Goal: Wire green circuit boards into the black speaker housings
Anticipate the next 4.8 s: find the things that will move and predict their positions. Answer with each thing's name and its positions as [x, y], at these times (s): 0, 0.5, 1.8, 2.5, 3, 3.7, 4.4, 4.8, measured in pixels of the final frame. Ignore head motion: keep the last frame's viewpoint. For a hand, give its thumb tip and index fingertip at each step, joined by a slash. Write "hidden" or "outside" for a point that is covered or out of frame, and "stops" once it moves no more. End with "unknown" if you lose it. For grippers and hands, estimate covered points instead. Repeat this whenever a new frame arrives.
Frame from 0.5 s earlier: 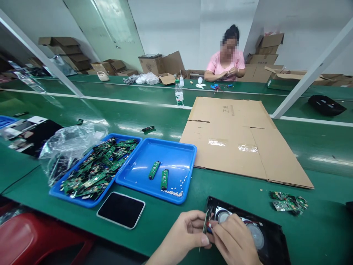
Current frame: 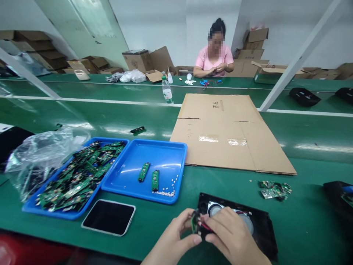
green circuit board: [197, 223] [198, 244] [219, 217] [221, 214] [215, 209] [214, 205] [222, 210] [222, 215]
left hand: [204, 240]/[201, 220] [206, 264]/[201, 244] [223, 218]/[225, 212] [222, 215]/[224, 210] [220, 208]/[217, 203] [219, 205]/[215, 201] [227, 213]/[226, 208] [221, 216]/[225, 209]

